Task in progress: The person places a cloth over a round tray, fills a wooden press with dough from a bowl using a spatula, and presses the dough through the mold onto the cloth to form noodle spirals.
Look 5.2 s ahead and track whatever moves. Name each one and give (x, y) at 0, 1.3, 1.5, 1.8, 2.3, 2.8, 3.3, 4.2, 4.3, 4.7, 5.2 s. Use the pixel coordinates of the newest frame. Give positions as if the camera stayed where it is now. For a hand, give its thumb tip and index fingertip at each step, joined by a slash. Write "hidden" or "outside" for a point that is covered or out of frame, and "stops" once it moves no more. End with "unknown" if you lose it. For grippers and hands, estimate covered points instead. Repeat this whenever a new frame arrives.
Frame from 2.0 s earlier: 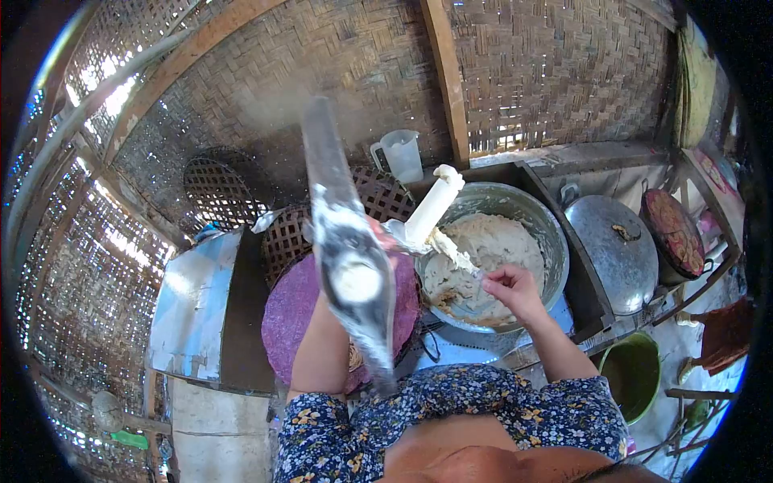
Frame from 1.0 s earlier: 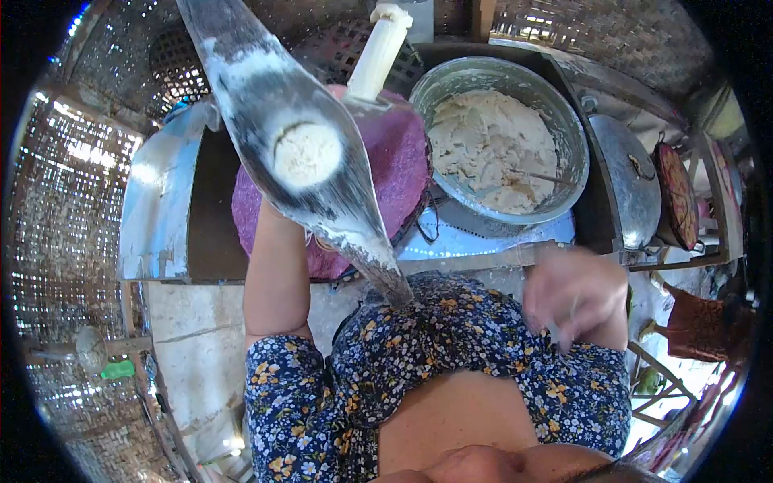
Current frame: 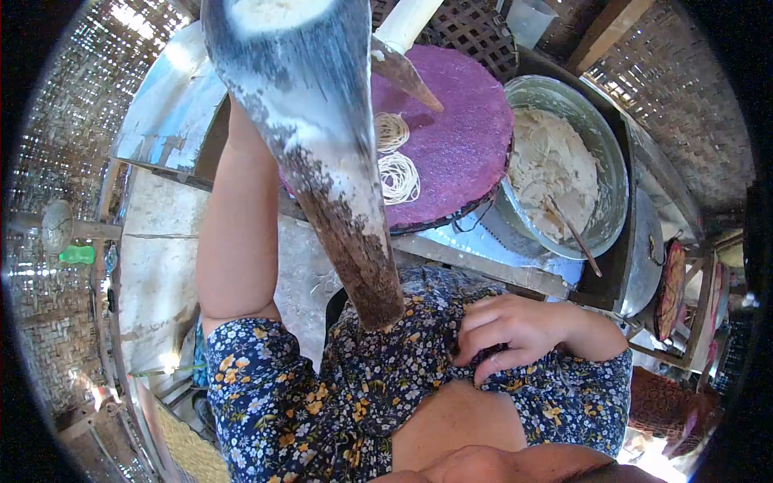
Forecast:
dark wooden press mold with metal tube: (284, 30) (189, 99) (181, 102) (205, 77) (205, 39) (252, 18) (292, 20) (276, 15) (291, 2) (388, 69) (421, 96)
wooden press plunger with white peg: (393, 42) (357, 137) (354, 130) (366, 120) (388, 76) (417, 124) (444, 142) (427, 124) (458, 108) (573, 129) (578, 142)
left hand: (310, 15)/outside (260, 101)/(258, 56) (258, 100)/(257, 56) (280, 81)/(271, 36) (277, 48)/(276, 9) (284, 64)/(292, 22) (324, 72)/(339, 32) (308, 65)/(320, 26) (335, 48)/(350, 4) (443, 116)/(462, 18) (436, 120)/(440, 90)
right hand: (484, 384)/(467, 362) (564, 454)/(544, 454) (554, 437)/(531, 440) (407, 411)/(375, 404) (391, 457)/(389, 445) (589, 118)/(544, 73) (533, 146)/(545, 94) (562, 183)/(569, 171) (552, 180)/(550, 163) (640, 149)/(526, 94) (520, 193)/(617, 102)

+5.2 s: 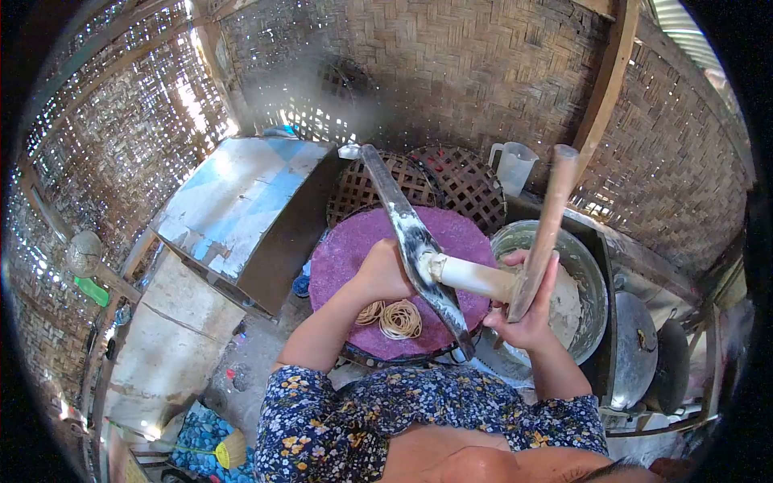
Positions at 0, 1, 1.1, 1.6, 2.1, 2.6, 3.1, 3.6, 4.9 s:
dark wooden press mold with metal tube: (423, 263) (448, 277) (442, 291) (445, 283) (436, 279) (428, 278) (457, 273) (463, 257) (462, 237)
wooden press plunger with white peg: (522, 285) (511, 269) (486, 270) (474, 270) (464, 273) (465, 277) (498, 285) (495, 270) (482, 227)
left hand: (432, 280)/(435, 258) (409, 247)/(444, 171) (373, 202)/(422, 128) (375, 182)/(399, 192) (348, 175)/(372, 190) (329, 177)/(355, 197) (441, 210)/(479, 232) (455, 284)/(455, 278) (370, 155)/(403, 146)
right hand: (483, 325)/(552, 248) (524, 338)/(478, 307) (535, 338)/(476, 317) (510, 312)/(489, 313) (516, 339)/(501, 317) (516, 350)/(504, 311) (526, 345)/(521, 306) (521, 328)/(518, 288) (513, 265)/(511, 266)

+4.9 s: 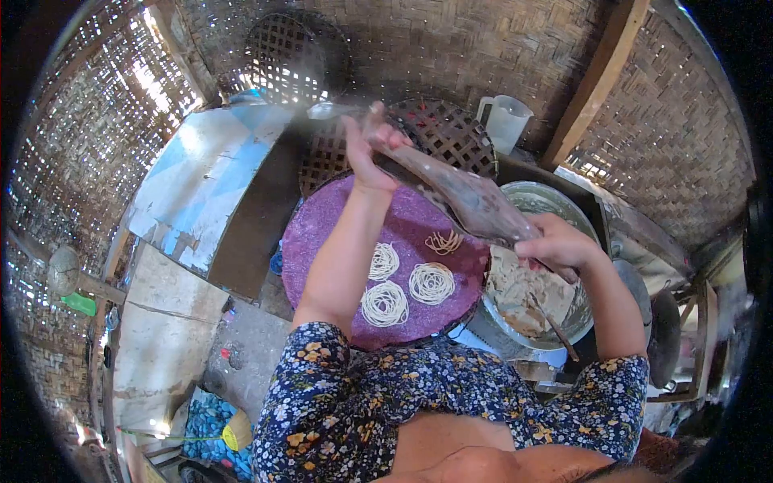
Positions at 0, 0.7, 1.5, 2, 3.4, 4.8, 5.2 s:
dark wooden press mold with metal tube: (453, 215) (454, 212) (455, 208) (475, 182) (457, 214) (361, 183) (381, 198)
wooden press plunger with white peg: (477, 203) (467, 206) (489, 217) (507, 192) (479, 197) (398, 173) (425, 198)
left hand: (336, 119)/(376, 105) (301, 106)/(345, 90) (475, 195)/(486, 211) (455, 225)/(447, 207) (344, 116)/(402, 105) (237, 119)/(278, 82) (274, 127)/(319, 98)
right hand: (514, 251)/(510, 246) (505, 267)/(497, 233) (524, 274)/(519, 243) (530, 251)/(526, 228) (523, 242)/(503, 252) (446, 207)/(450, 192) (472, 229)/(473, 222)

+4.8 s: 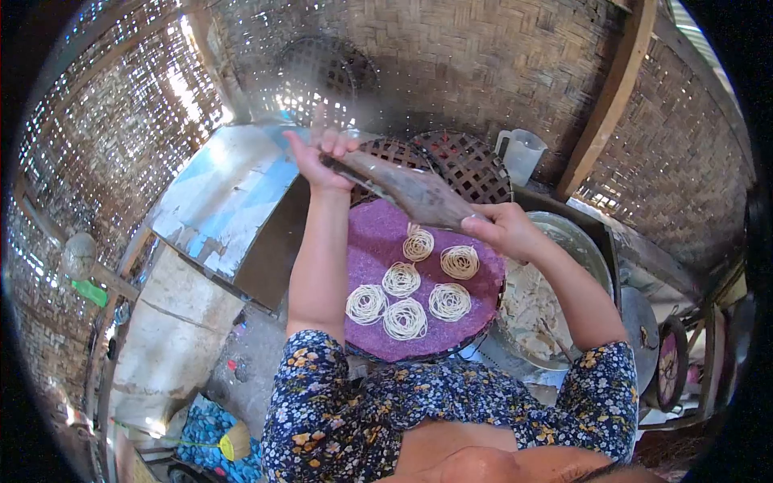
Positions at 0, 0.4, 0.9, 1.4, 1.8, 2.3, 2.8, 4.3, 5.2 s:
dark wooden press mold with metal tube: (393, 203) (409, 217) (422, 205) (460, 180) (457, 175) (536, 315) (517, 286) (433, 224) (420, 253)
wooden press plunger with white peg: (425, 196) (447, 219) (454, 209) (486, 191) (486, 186) (600, 291) (621, 340) (530, 279) (505, 310)
wooden-handled spatula: (557, 341) (557, 341) hidden hidden hidden hidden hidden (543, 325) (561, 323)
left hand: (283, 135)/(322, 107) (316, 147)/(359, 125) (439, 214)/(441, 213) (431, 240)/(423, 221) (482, 211)/(468, 185) (534, 303)/(544, 292) (507, 290)/(508, 277) (463, 242)/(468, 220) (459, 286)/(450, 253)
right hand: (466, 227)/(469, 215) (487, 247)/(489, 243) (490, 244)/(495, 245) (514, 229)/(516, 238) (516, 228)/(506, 236) (579, 322)/(607, 274) (644, 306)/(659, 275) (560, 347)/(559, 338) (554, 315)/(556, 314)

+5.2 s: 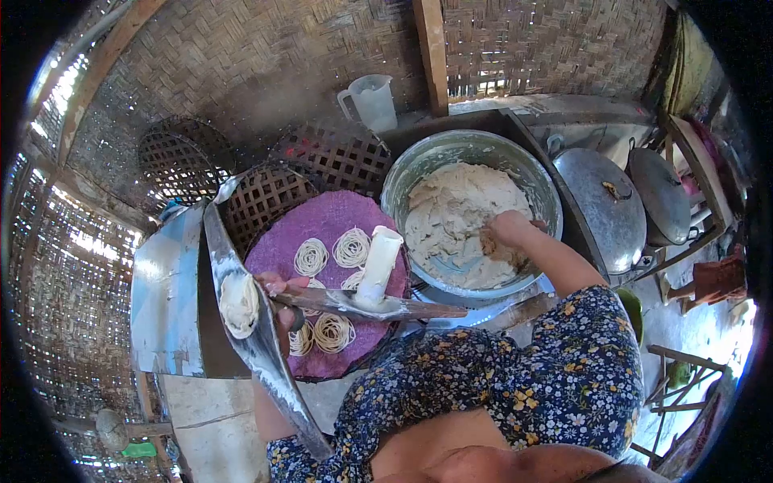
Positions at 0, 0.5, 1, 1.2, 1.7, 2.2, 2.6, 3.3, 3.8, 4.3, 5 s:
dark wooden press mold with metal tube: (242, 307) (345, 255) (380, 248) (373, 235) (377, 230) (351, 223) (367, 222) (364, 214) (385, 202) (392, 188) (257, 251)
wooden press plunger with white peg: (370, 299) (400, 295) (426, 274) (424, 280) (426, 272) (412, 266) (423, 271) (423, 261) (448, 248) (444, 233) (411, 295)
wooden-handled spatula: (513, 229) (498, 186) (453, 164) (506, 172) (468, 166) (489, 138) (489, 151) (495, 125) (456, 182) (457, 189) (509, 252)
left hand: (297, 310)/(276, 283) (367, 277)/(351, 239) (394, 254)/(374, 217) (390, 244)/(375, 221) (389, 241)/(378, 215) (363, 222)/(364, 208) (378, 227)/(374, 208) (380, 224)/(374, 202) (380, 189)/(391, 176) (389, 191)/(387, 182) (316, 272)/(292, 195)
right hand: (494, 230)/(497, 228) (522, 211)/(507, 203) (458, 209)/(444, 176) (419, 259)/(412, 248) (487, 209)/(496, 205) (502, 186)/(511, 173) (507, 189)/(521, 175) (516, 181)/(523, 164) (462, 218)/(476, 209) (457, 220)/(472, 209) (480, 247)/(387, 298)

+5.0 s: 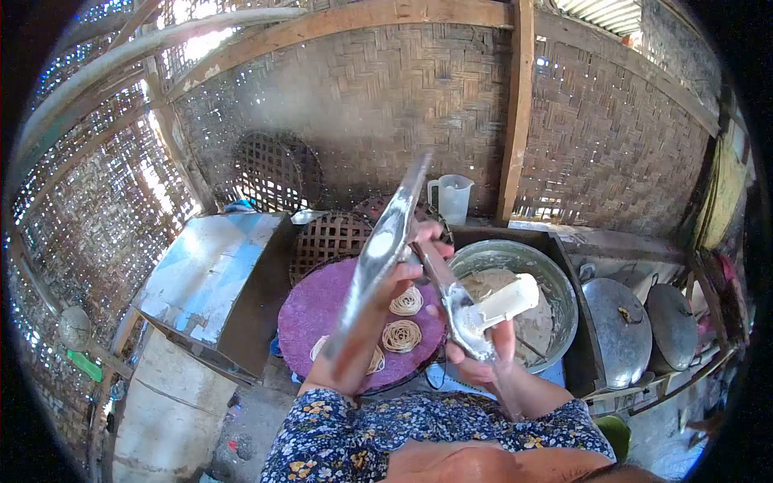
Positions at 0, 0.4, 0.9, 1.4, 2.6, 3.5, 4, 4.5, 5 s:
dark wooden press mold with metal tube: (382, 249) (406, 302) (403, 303) (330, 328) (279, 388) (341, 322) (371, 326) (366, 337) (347, 333)
wooden press plunger with white peg: (471, 316) (488, 284) (444, 284) (364, 318) (239, 380) (368, 300) (398, 300) (383, 320) (376, 323)
round woven bamboo tray: (374, 390) (374, 390) (374, 390) (374, 390) (362, 387) (355, 392) stops
left hand: (418, 277)/(420, 225) (417, 320)/(422, 289) (416, 320)/(410, 300) (367, 340)/(350, 309) (271, 367)/(289, 359) (360, 335)/(344, 300) (305, 258)/(317, 227) (281, 271)/(298, 274) (256, 269)/(277, 275)
right hand: (520, 303)/(453, 315) (495, 300)/(488, 243) (442, 345)/(454, 269) (414, 311)/(416, 252) (440, 325)/(436, 333) (420, 354)/(391, 355) (461, 330)/(426, 346) (435, 346)/(430, 354) (446, 363)/(437, 348)

